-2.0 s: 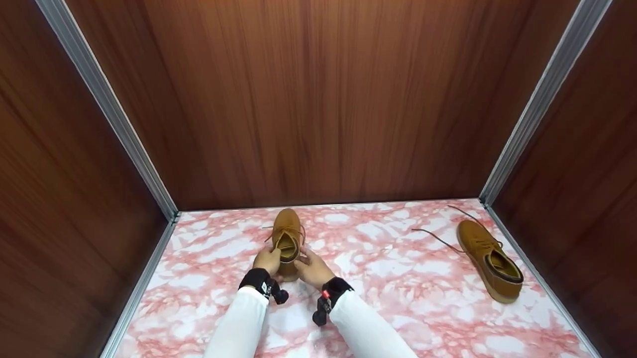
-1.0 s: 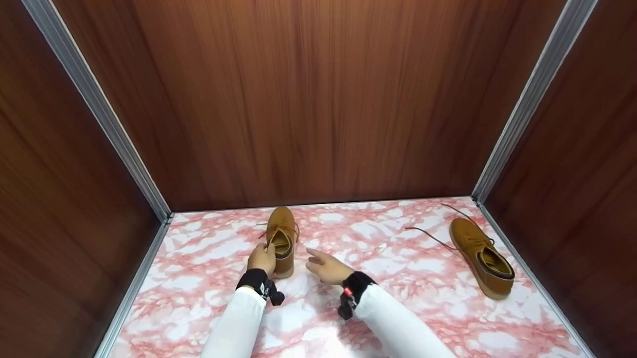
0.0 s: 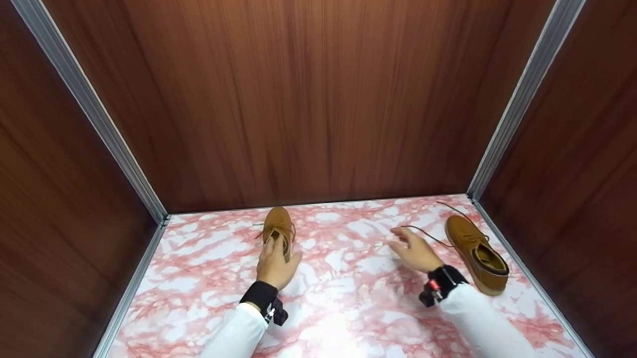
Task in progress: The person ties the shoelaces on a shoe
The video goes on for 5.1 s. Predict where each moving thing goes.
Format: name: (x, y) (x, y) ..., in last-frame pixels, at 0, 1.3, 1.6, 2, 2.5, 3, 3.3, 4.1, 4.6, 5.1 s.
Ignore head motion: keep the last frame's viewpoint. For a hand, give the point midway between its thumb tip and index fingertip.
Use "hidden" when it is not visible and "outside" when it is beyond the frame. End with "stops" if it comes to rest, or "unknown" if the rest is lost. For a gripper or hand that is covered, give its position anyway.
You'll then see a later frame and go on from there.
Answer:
tan suede shoe: (477, 254) (474, 251) (473, 252) (461, 247) (441, 240) (405, 237) (383, 242) (344, 262) (345, 271) (345, 279)
left hand: (296, 239) (323, 254) (323, 256) (324, 256) (323, 255) (328, 255) (330, 256) (329, 257) (321, 255) (322, 268)
right hand: (395, 233) (496, 246) (498, 258) (479, 250) (461, 241) (425, 238) (405, 241) (368, 260) (367, 269) (364, 277)

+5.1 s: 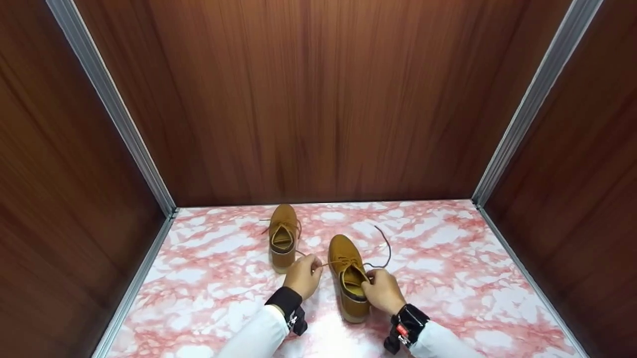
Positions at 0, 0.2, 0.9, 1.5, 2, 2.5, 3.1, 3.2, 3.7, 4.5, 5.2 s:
tan suede shoe: (348, 276) (347, 277) (342, 282) (342, 287) stops
left hand: (327, 265) (331, 268) (337, 279) (336, 284) (334, 282) (320, 276) (325, 283) (326, 283) (326, 286) (326, 279) (329, 251)
right hand: (368, 275) (366, 277) (356, 282) (356, 289) (364, 281) (387, 262) (388, 265) (388, 267) (386, 270) (390, 272) (391, 269)

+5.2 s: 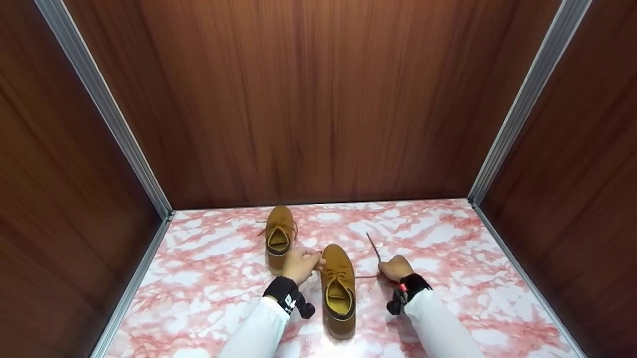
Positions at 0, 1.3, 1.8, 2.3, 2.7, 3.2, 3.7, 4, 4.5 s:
left hand: (325, 252) (332, 237) (337, 238) (341, 238) (342, 246) (341, 254) (351, 256) (350, 254) (345, 256)
right hand: (387, 269) (381, 243) (375, 237) (374, 240) (373, 231) (364, 226) (352, 225) (348, 226) (356, 224)

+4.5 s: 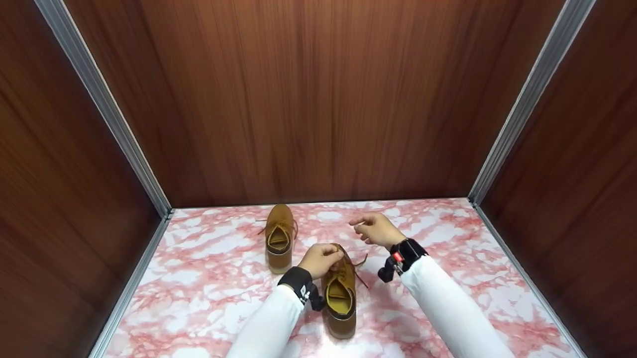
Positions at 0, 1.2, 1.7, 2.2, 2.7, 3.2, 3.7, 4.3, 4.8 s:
left hand: (345, 255) (344, 253) (340, 247) (335, 246) (336, 247) (337, 248) (337, 249) (335, 251) (333, 254)
right hand: (357, 223) (359, 266) (360, 265) (364, 257) (362, 251) (357, 245) (350, 250) (349, 255) (348, 263)

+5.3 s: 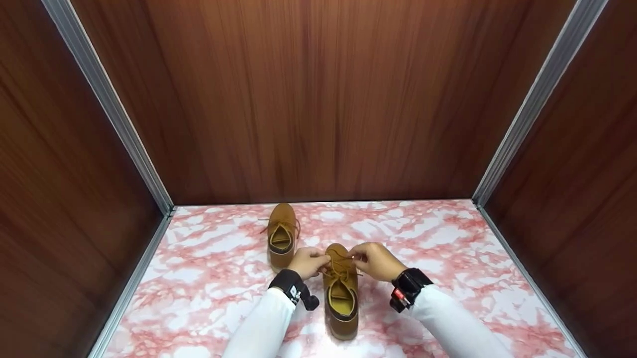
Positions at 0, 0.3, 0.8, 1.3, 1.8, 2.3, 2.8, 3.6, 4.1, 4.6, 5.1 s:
left hand: (335, 256) (335, 257) (336, 258) (336, 257) (336, 256) (337, 256) (342, 254) (334, 236) (326, 226) (326, 229) (324, 235)
right hand: (355, 258) (360, 259) (355, 272) (357, 269) (372, 265) (368, 253) (367, 246) (374, 233) (364, 236) (375, 231) (375, 232)

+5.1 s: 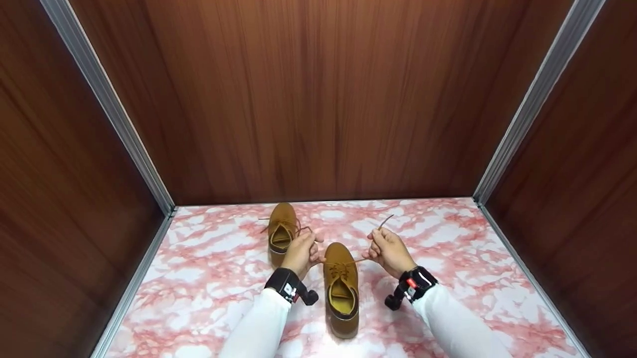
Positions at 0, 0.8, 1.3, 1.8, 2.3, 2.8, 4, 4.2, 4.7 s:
left hand: (324, 234) (323, 240) (317, 249) (318, 262) (318, 266) (322, 267) (324, 264) (324, 271) (321, 283)
right hand: (375, 230) (380, 234) (386, 240) (391, 242) (390, 248) (385, 256) (389, 250) (392, 248) (388, 254)

